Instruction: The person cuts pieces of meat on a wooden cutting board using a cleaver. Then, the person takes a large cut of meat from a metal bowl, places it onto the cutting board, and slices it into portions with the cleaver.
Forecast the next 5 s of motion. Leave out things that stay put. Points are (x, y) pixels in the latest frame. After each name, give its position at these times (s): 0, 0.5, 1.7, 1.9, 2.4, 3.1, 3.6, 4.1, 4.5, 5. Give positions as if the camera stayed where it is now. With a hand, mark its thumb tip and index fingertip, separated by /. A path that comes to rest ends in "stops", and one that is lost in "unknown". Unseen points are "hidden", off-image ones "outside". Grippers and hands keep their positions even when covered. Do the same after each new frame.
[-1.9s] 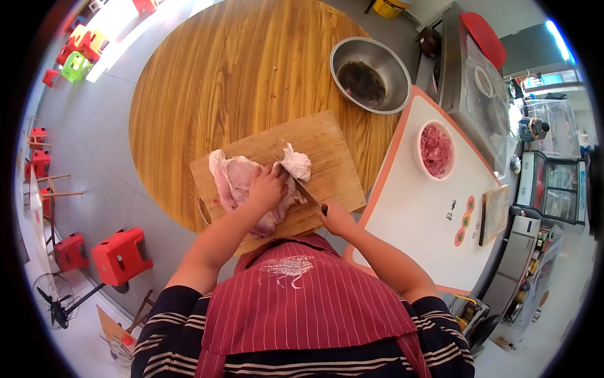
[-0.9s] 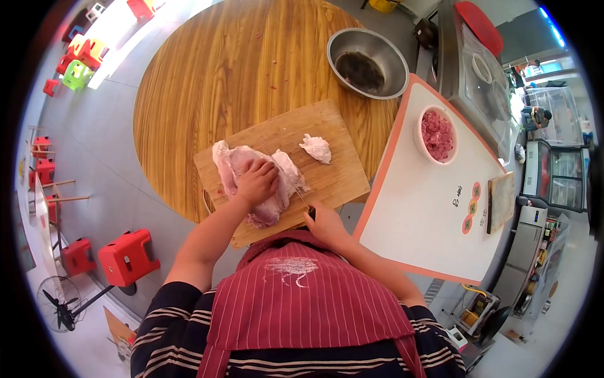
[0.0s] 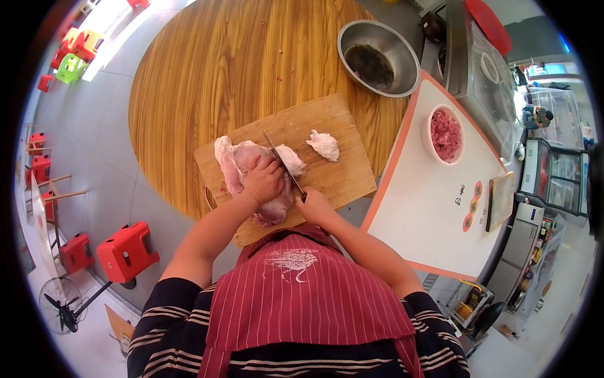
cleaver with dark handle: (282, 163) (287, 166) (285, 174) (271, 158) (268, 154) (311, 138) (313, 138) (311, 146) (302, 176) (303, 166)
large slab of pork: (254, 179) (254, 178) (250, 177) (250, 179) (249, 178) (252, 177) (269, 190) (259, 192) (255, 192) (254, 191)
long strip of pork fat: (291, 159) (291, 159) (291, 159) (291, 159) (291, 159) (329, 151) (321, 149) stops
left hand: (281, 178)/(281, 171) (281, 179)/(282, 173) (274, 172)/(272, 166) (264, 165)/(260, 155) (265, 167)/(261, 155) (240, 175)/(239, 170) (253, 180)/(264, 163) (287, 177)/(290, 166) (287, 173)/(286, 165) (288, 173)/(285, 169)
right hand: (299, 199)/(304, 195) (292, 190)/(297, 186) (306, 202)/(309, 199) (299, 187)/(303, 182) (291, 176)/(293, 173) (321, 173)/(326, 172) (320, 174)/(325, 170) (317, 181)/(323, 180) (315, 210)/(322, 208) (317, 208)/(322, 204)

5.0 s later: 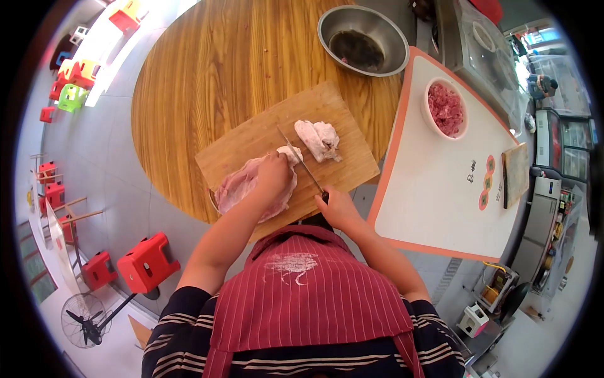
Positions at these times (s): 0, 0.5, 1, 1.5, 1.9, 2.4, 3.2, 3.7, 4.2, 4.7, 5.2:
cleaver with dark handle: (298, 158) (295, 175) (295, 171) (295, 169) (264, 133) (286, 163) (286, 178) (280, 170) (277, 168) (285, 175) (291, 153)
small chunk of pork fat: (291, 155) (291, 155) (291, 155) (291, 155) (277, 134) (296, 125) stops
small triangular pork slice: hidden hidden hidden hidden hidden hidden (282, 162) (282, 162) (282, 162) (282, 162) (300, 152)
left hand: (286, 167)/(283, 163) (286, 172)/(282, 166) (286, 168)/(283, 162) (286, 169)/(283, 162) (287, 169)/(283, 162) (277, 176)/(277, 170) (275, 173)/(275, 168) (275, 171)/(274, 167) (273, 171)/(271, 167) (270, 171)/(270, 166) (266, 174)/(267, 168)
right hand: (317, 197)/(323, 193) (317, 205)/(324, 202) (316, 199)/(322, 197) (312, 194)/(317, 193) (290, 162)/(296, 161) (310, 196)/(317, 191) (301, 206)/(308, 205) (297, 200)/(301, 197) (298, 198)/(302, 195) (306, 203)/(308, 199) (315, 179)/(319, 176)

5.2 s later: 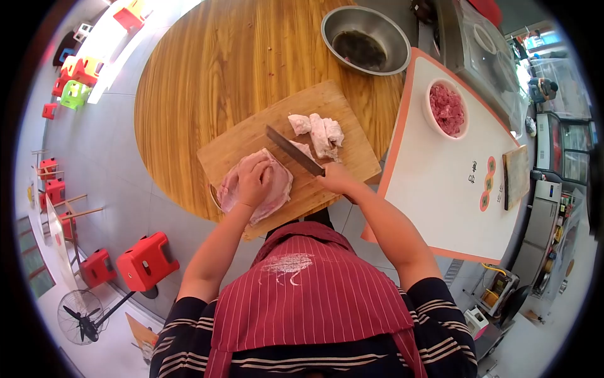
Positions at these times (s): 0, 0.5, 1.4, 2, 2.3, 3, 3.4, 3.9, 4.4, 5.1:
cleaver with dark handle: (293, 150) (273, 175) (273, 171) (255, 154) (278, 175) (260, 156) (276, 174) (273, 145) (297, 153) (299, 164)
thick pork slice with rind: hidden hidden (264, 157) (264, 157) (264, 157) (264, 157) (264, 157) (264, 133) (277, 119) (280, 121)
left hand: (268, 171)/(269, 164) (267, 179)/(267, 171) (265, 176)/(265, 168) (266, 176)/(265, 169) (264, 175)/(263, 166) (264, 172)/(264, 165) (263, 172)/(260, 164) (253, 176)/(250, 167) (246, 185)/(245, 175) (242, 170)/(234, 161)
right hand: (316, 177)/(321, 174) (298, 207)/(305, 202) (289, 198)/(295, 197) (276, 184)/(283, 183) (294, 203)/(301, 201) (283, 178)/(286, 175) (300, 197)/(302, 192) (296, 170)/(303, 168) (314, 190)/(321, 190) (320, 202)/(327, 195)

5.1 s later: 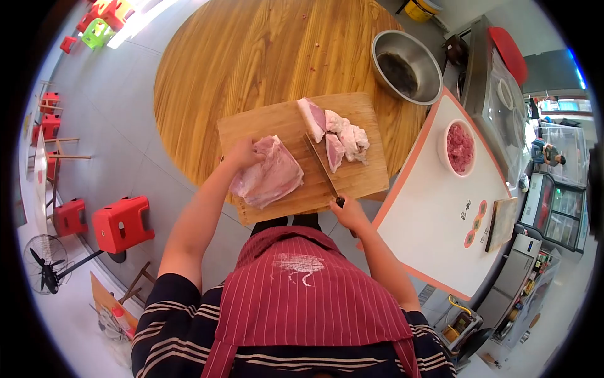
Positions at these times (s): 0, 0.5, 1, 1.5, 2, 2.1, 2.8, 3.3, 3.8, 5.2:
cleaver with dark handle: (320, 163) (316, 155) (269, 153) (254, 173) (356, 170) (358, 172) (280, 192) (281, 179) (264, 169) (265, 162)
large slab of pork: (268, 173) (269, 175) (262, 174) (263, 171) (280, 132) (282, 135) (279, 151) (283, 149) stops
left hand: (261, 153)/(254, 142) (254, 168)/(257, 155) (245, 152)/(243, 146) (238, 163)/(234, 156) (277, 152)/(284, 144) (279, 167)/(287, 161) (260, 167)/(260, 165) (253, 167)/(247, 170) (255, 166)/(246, 169) (258, 173)/(256, 163)
right hand: (332, 203)/(338, 199) (330, 197)/(334, 200) (275, 188)/(280, 196) (264, 213)/(272, 207) (344, 215)/(346, 217) (346, 217)/(348, 217) (310, 227)/(314, 217) (307, 212)/(314, 204) (289, 201)/(296, 192) (288, 195)/(294, 186)

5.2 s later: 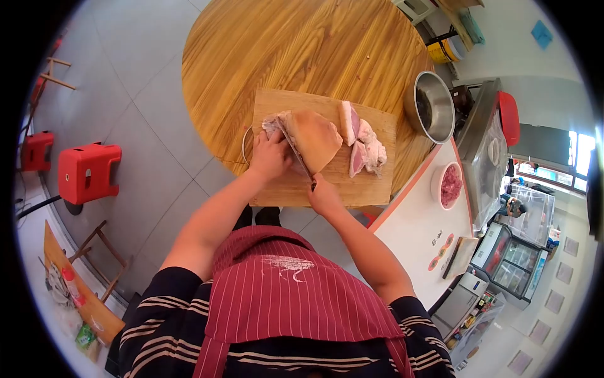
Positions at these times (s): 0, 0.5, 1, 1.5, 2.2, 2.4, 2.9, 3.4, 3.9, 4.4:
cleaver with dark handle: (294, 148) (292, 144) (284, 131) (275, 118) (282, 131) (279, 125) (304, 178) (303, 177) (306, 189) (343, 187)
ragged pink pork trimming: hidden hidden hidden hidden (258, 138) (264, 147) (277, 170) (253, 159) (369, 149) (371, 155)
left hand: (288, 158)/(289, 147) (287, 157)/(290, 149) (282, 158)/(282, 153) (275, 167)/(275, 163) (284, 165)/(294, 154) (275, 178)/(280, 171) (272, 182)/(275, 176) (259, 175)/(257, 168) (384, 149)/(378, 136) (296, 140)/(289, 138)
right hand: (310, 187)/(315, 180) (304, 175)/(311, 173) (298, 162)/(303, 161) (285, 144)/(290, 144) (302, 165)/(303, 165) (294, 159)/(295, 158) (318, 213)/(319, 209) (320, 213)/(320, 210) (318, 230)/(321, 226) (339, 231)/(342, 226)

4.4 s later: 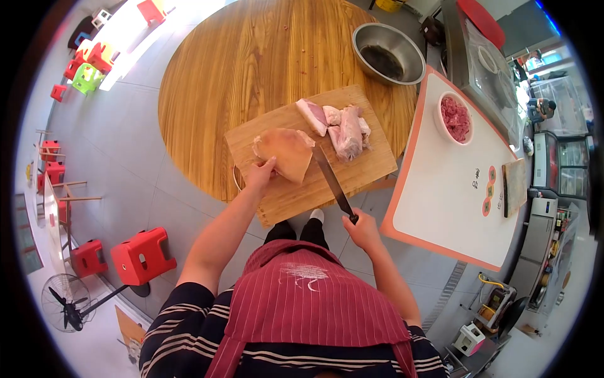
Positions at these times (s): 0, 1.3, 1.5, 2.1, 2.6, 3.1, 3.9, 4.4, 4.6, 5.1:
cleaver with dark handle: (329, 176) (303, 173) (294, 182) (289, 181) (288, 175) (284, 166) (289, 172) (281, 163) (262, 141) (260, 138)
large slab of pork: (284, 153) (279, 178) stops
left hand: (274, 157)/(272, 157) (277, 172)/(277, 162) (277, 172)/(275, 162) (276, 170)/(274, 161) stops
right hand: (344, 218)/(348, 213) (315, 203)/(322, 194) (308, 208)/(315, 199) (305, 214)/(314, 206) (301, 206)/(309, 200) (297, 197)/(305, 195) (301, 198)/(307, 196) (294, 190)/(300, 190) (284, 169)/(289, 168) (277, 165)/(287, 166)

